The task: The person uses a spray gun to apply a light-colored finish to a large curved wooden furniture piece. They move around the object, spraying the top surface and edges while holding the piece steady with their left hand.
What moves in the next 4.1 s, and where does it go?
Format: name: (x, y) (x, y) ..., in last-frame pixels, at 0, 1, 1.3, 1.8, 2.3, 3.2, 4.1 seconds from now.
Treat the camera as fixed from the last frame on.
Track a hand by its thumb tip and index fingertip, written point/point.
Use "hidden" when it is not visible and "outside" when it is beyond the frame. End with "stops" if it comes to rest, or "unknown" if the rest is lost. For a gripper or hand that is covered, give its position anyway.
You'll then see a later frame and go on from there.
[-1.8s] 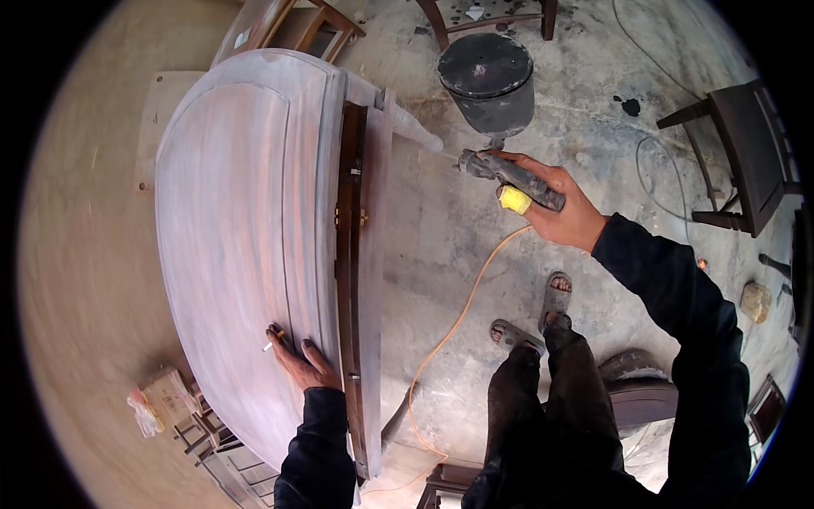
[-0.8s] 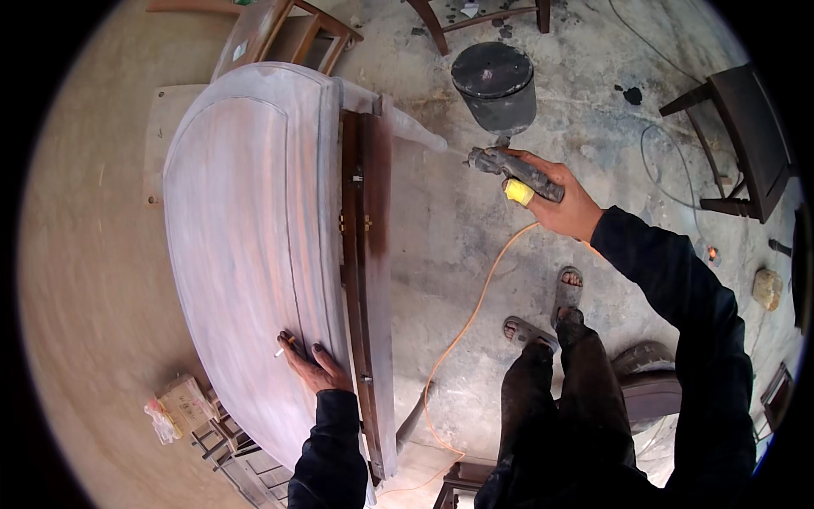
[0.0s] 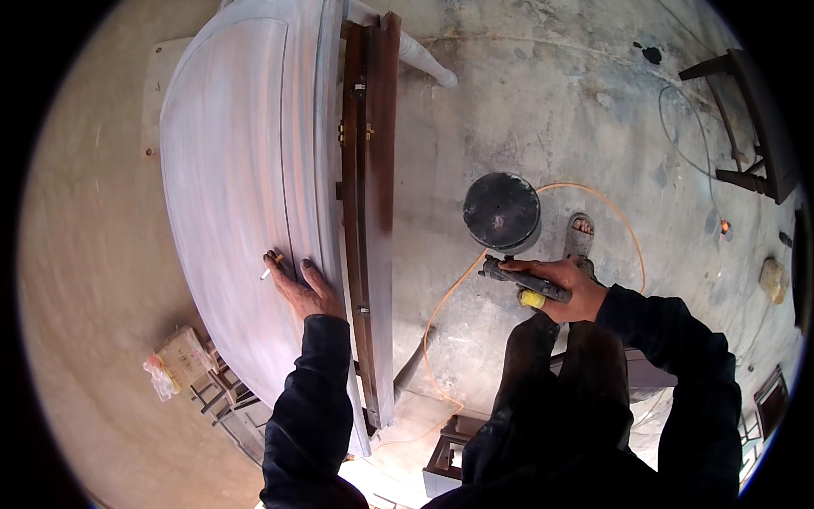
black spray gun with paint cup: (509, 242) (475, 307) (464, 332) (462, 218) (423, 315) (412, 46) (418, 234)
cigarette: (271, 267) (267, 251) (267, 249) (268, 252) (270, 250) (269, 264) (268, 262)
left hand: (302, 264)/(265, 257) (305, 236)/(261, 235) (305, 236)/(262, 235) (303, 238)/(262, 236) (304, 238)/(265, 235) (299, 260)/(264, 252) (297, 256)/(264, 247)
right hand: (525, 300)/(503, 269) (485, 359)/(470, 331) (482, 377)/(463, 353) (454, 290)/(448, 248) (438, 372)/(421, 341) (403, 115)/(398, 73) (429, 301)/(410, 265)

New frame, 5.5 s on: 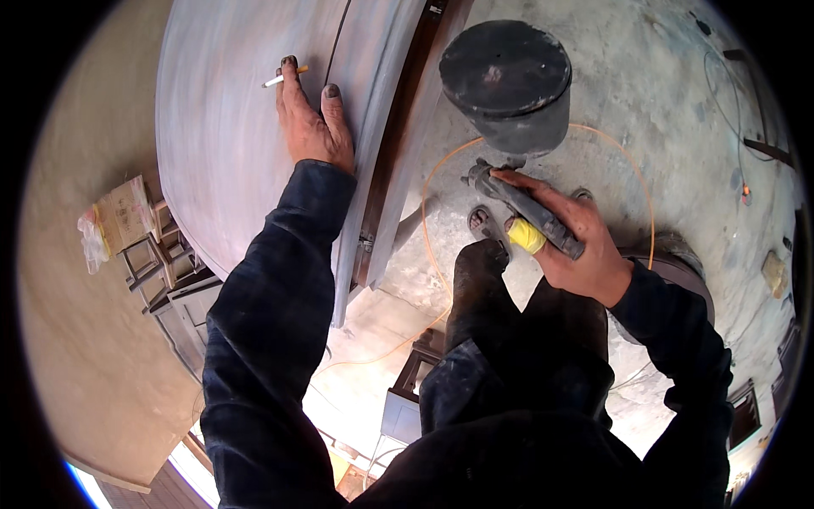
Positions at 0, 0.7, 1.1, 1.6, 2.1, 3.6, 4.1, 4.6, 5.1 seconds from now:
black spray gun with paint cup: (515, 143) (428, 280) (418, 274) (409, 282) (414, 282) (435, 293) (465, 318) (488, 271) (572, 125)
cigarette: (281, 78) (275, 64) (271, 56) (273, 57) (273, 61) hidden hidden (279, 56) (277, 68)
left hand: (331, 87)/(287, 60) (334, 64)/(295, 37) (321, 58)/(286, 31) (323, 59)/(283, 31) (318, 66)/(286, 36) (342, 47)/(295, 23) (327, 38)/(284, 17) (328, 58)/(285, 36) (321, 74)/(284, 47)
right hand: (519, 229)/(502, 174) (451, 346)/(429, 313) (453, 336)/(426, 303) (451, 339)/(420, 309) (449, 341)/(424, 309) (445, 351)/(427, 319) (465, 364)/(452, 338) (483, 328)/(476, 297) (542, 191)/(548, 150)

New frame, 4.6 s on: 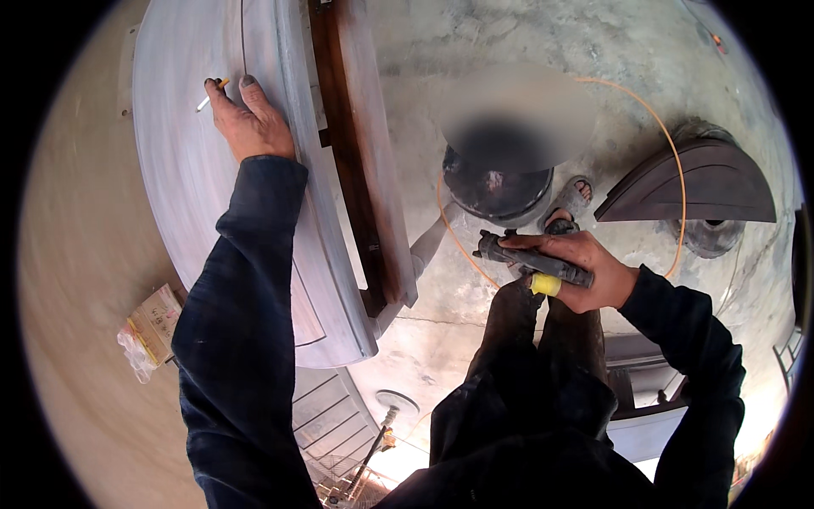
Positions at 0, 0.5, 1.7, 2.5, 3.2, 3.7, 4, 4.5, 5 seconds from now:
black spray gun with paint cup: (509, 210) outside (499, 215) (503, 259) (515, 231) (515, 298) (511, 292) (510, 377) (505, 385)
cigarette: (209, 98) (209, 107) (200, 95) (202, 94) (204, 94) (204, 89) (202, 92) (219, 167) hidden
left hand: (248, 80)/(210, 82) (245, 94)/(212, 91) (240, 74)/(203, 76) (242, 72)/(203, 75) (243, 72)/(204, 75) (248, 65)/(205, 70) (249, 68)/(207, 72) (273, 156)/(222, 143) (288, 199)/(236, 185)
right hand: (537, 287)/(509, 248) (500, 72)/(479, 34) (545, 290)/(512, 258) (537, 319)/(517, 297) (538, 296)/(519, 264) (546, 347)/(518, 319) (540, 350)/(511, 319) (501, 415)/(485, 400) (485, 409)/(465, 392)

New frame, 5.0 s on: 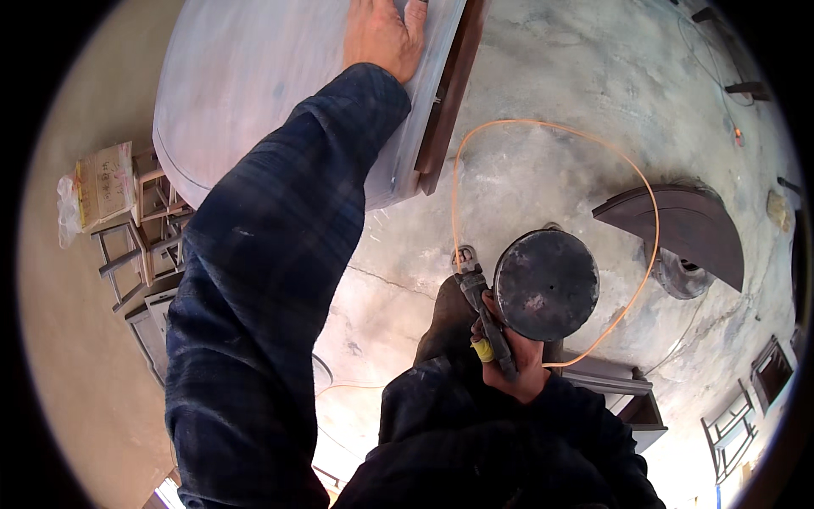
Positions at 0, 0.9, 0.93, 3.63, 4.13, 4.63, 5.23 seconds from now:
black spray gun with paint cup: (532, 300) (497, 272) (497, 273) (468, 235) (459, 239) (462, 243) (474, 267)
right hand: (490, 338)/(485, 297) (437, 316)/(454, 285) (436, 316)/(454, 285) (432, 293)/(444, 254) (436, 284)/(444, 243) (430, 316)/(435, 285) (435, 337)/(439, 304)

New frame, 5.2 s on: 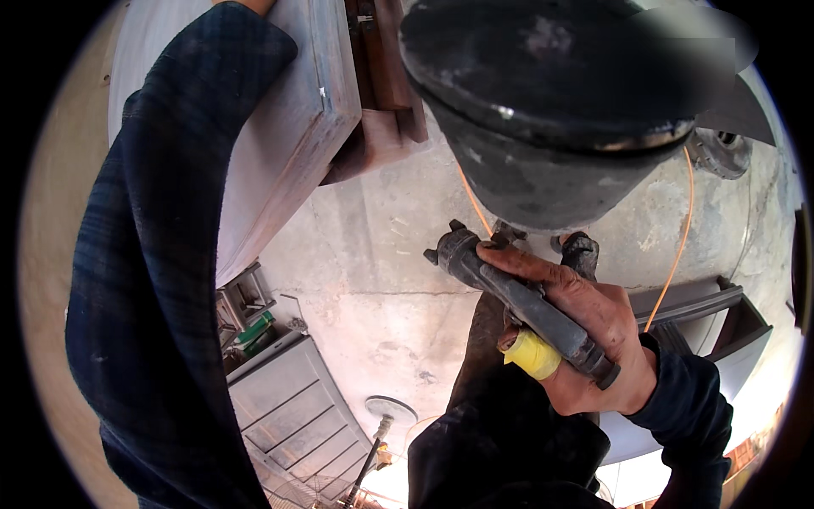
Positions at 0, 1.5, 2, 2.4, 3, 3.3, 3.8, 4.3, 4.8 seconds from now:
black spray gun with paint cup: (534, 191) (567, 162) (482, 157) (488, 80) (439, 43) (433, 38) (453, 77) outside (589, 82)
right hand: (517, 343)/(503, 281) (537, 308)/(529, 242) (497, 309)/(493, 234) (526, 222)/(501, 165) (553, 166)/(488, 101) (561, 152)/(480, 92) (593, 203)/(517, 130) (628, 104)/(589, 58) (641, 168)/(620, 144)

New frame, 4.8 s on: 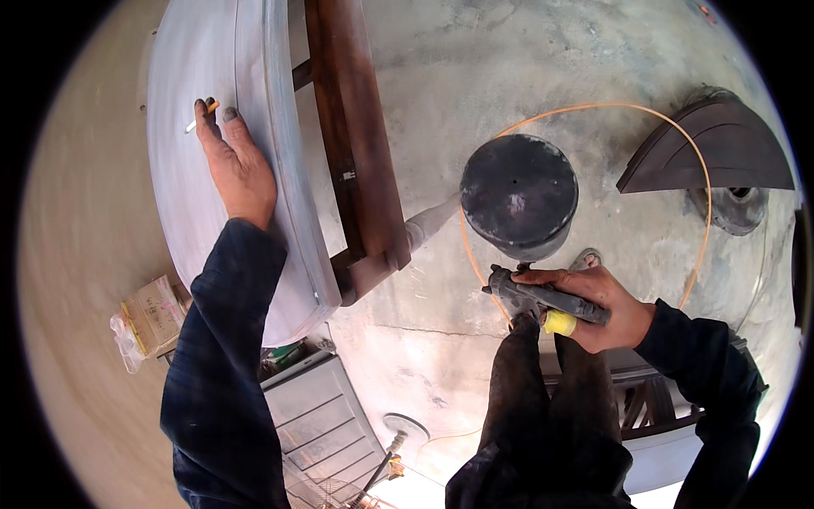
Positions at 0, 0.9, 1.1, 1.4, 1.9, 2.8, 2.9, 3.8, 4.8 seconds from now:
black spray gun with paint cup: (524, 235) (525, 207) (516, 226) (529, 188) (531, 214) (506, 77) (499, 37) (504, 22) outside
right hand: (549, 318)/(536, 297) (556, 288)/(532, 252) (553, 300)/(527, 268) (552, 270)/(528, 231) (560, 290)/(539, 256) (547, 164)/(519, 119) (538, 112)/(511, 67) (561, 83)/(531, 59) outside

